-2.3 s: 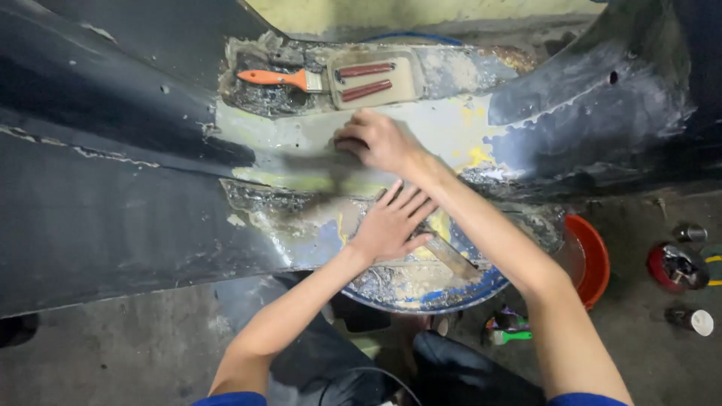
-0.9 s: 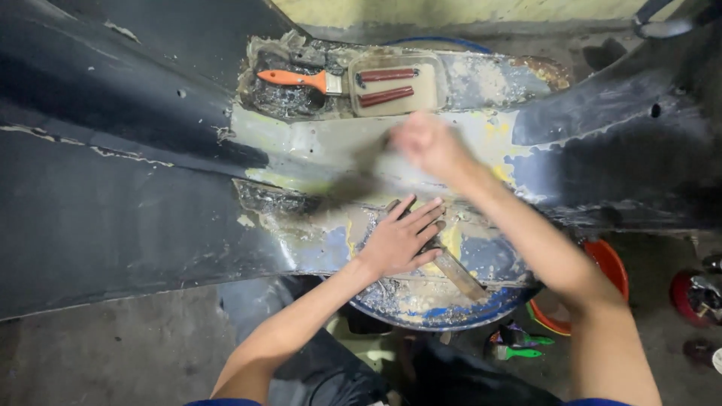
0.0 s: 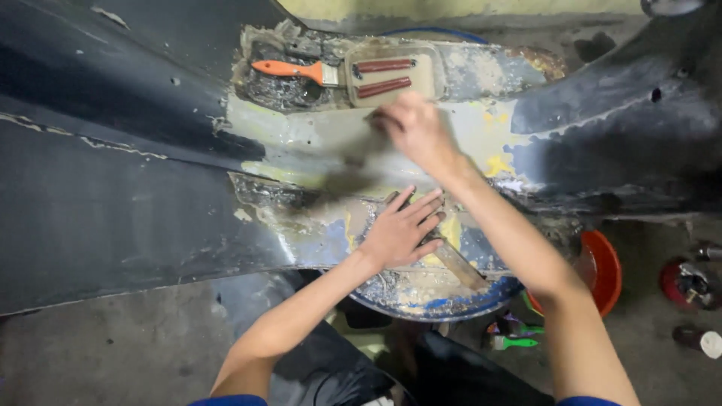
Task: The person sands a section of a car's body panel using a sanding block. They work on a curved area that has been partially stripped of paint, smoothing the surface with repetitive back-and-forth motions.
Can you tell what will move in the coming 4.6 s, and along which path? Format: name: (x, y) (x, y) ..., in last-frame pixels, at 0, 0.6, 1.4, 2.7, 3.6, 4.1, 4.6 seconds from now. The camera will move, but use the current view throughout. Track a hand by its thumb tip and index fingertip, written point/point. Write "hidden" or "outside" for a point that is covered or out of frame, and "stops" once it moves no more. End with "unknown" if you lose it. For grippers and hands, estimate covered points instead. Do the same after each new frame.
small reddish-brown sanding block: (384, 118) (397, 148) (400, 133) (390, 105) (476, 120) (526, 131) hidden
flat wooden stick: (443, 249) (443, 249) (443, 249) (443, 249) (448, 221) (442, 220) (442, 223)
left hand: (444, 244)/(441, 215) (441, 243)/(440, 215) (445, 242)/(442, 217) (438, 238)/(442, 213) (418, 229)/(407, 203) (412, 211)/(402, 205) (424, 214)/(413, 200)
right hand: (382, 119)/(380, 114) (406, 158)/(391, 151) (400, 142)/(404, 139) (389, 107)/(382, 104) (478, 124)/(478, 124) (532, 131)/(534, 136) (530, 102)/(530, 94)

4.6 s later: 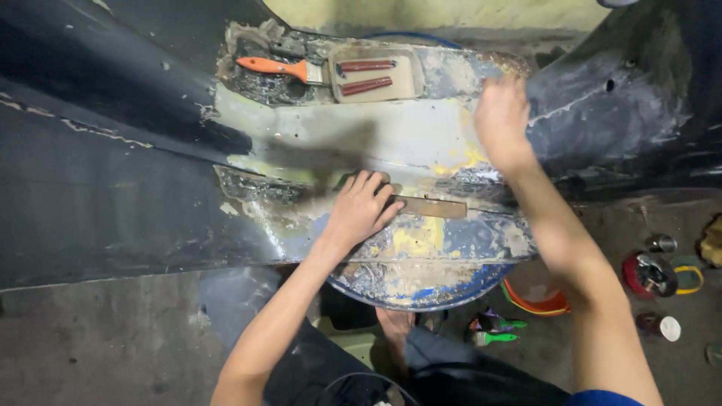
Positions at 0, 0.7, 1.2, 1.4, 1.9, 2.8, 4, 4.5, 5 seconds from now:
small reddish-brown sanding block: hidden hidden (497, 157) (477, 157) (459, 155) (330, 118) (379, 167) (372, 166) (366, 165)
left hand: (400, 202)/(390, 188) (381, 183)/(375, 176) (381, 178)/(382, 147) (380, 178)/(381, 145) (357, 160)/(346, 133) (383, 190)/(354, 155) (402, 215)/(377, 181) (353, 200)/(329, 192) (339, 206)/(315, 185)
right hand: (493, 99)/(493, 92) (499, 113)/(506, 118) (493, 164)/(496, 157) (478, 171)/(479, 164) (461, 162)/(456, 152) (328, 119)/(322, 117) (388, 170)/(387, 172) (310, 165)/(317, 170) (335, 170)/(340, 173)

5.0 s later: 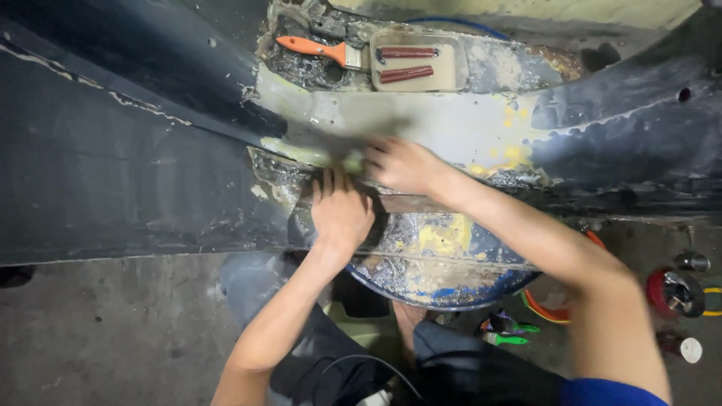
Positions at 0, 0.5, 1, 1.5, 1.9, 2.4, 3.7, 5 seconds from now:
small reddish-brown sanding block: (400, 160) (393, 159) (392, 156) (399, 162) (405, 166) (413, 172) hidden hidden
left hand: (367, 198)/(344, 175) (356, 199)/(342, 187) (348, 184)/(333, 172) (324, 180)/(312, 166) (326, 185)/(312, 174) (313, 181)/(311, 165) (308, 186)/(307, 161) (308, 185)/(310, 167)
right hand: (367, 162)/(372, 165) (394, 173)/(395, 171) (391, 172)/(398, 173) (347, 157)/(349, 161) (368, 172)/(373, 176) (412, 170)/(414, 172) (403, 171)/(405, 175) (379, 176)/(382, 177)

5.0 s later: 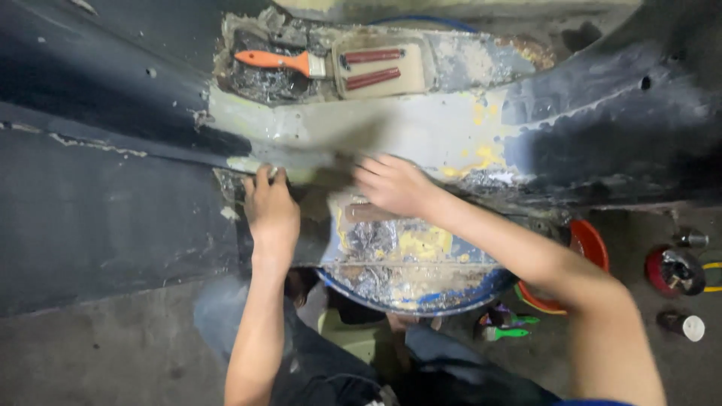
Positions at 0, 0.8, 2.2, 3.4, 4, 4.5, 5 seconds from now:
small reddish-brown sanding block: hidden (369, 169) hidden hidden hidden (262, 150) (479, 137)
left hand: (282, 194)/(284, 175) (270, 201)/(274, 180) (268, 203)/(266, 183) (278, 206)/(280, 206) (279, 207)/(275, 196) (285, 205)/(282, 197) (310, 177)/(251, 151)
right hand: (353, 180)/(357, 181) (356, 179)/(361, 183) (269, 157)/(275, 164) (243, 154)/(259, 160) (267, 167)/(281, 174) (259, 153)/(263, 154) (469, 144)/(479, 142)

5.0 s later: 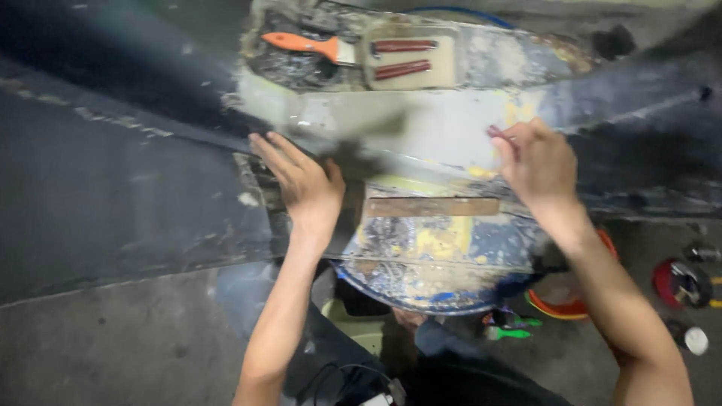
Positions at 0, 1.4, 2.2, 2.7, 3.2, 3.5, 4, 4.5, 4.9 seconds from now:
small reddish-brown sanding block: (502, 135) (486, 110) (485, 126) (482, 142) (473, 161) (504, 150) (499, 151) (488, 157) (478, 161)
left hand: (329, 165)/(274, 134) (416, 201)/(430, 169) (415, 195)/(413, 186) stops
right hand: (492, 142)/(502, 140) (483, 115)/(474, 107) (498, 133)/(489, 125) (486, 146)/(484, 142) (482, 169)/(480, 165) (503, 156)/(500, 145) (488, 155)/(488, 148) (478, 163)/(480, 158) (475, 158)/(481, 157)

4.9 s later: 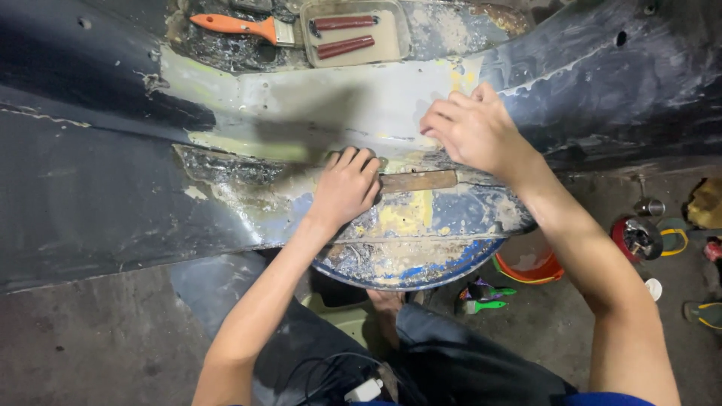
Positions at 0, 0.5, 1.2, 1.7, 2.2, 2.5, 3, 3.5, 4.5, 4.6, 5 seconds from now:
small reddish-brown sanding block: (429, 131) (433, 124) (437, 89) (431, 129) (430, 132) (425, 130) hidden hidden (424, 122) (425, 123) (446, 78)
left hand: (377, 176)/(372, 171) (376, 173)/(371, 168) (379, 175)/(373, 167) (381, 174)/(374, 168) (380, 175)/(375, 169) (379, 175)/(374, 169) (379, 174)/(374, 168) (377, 173)/(374, 164) (374, 173)/(373, 158) (374, 172)/(372, 159) (378, 170)/(379, 155)
right hand: (425, 128)/(431, 127) (427, 133)/(431, 126) (430, 99)/(430, 95) (434, 131)/(433, 127) (425, 131)/(431, 129) (423, 131)/(433, 132) (421, 132)/(428, 130) (429, 131)/(425, 134) (432, 129)/(434, 142) (432, 128)/(435, 137) (449, 78)/(441, 72)

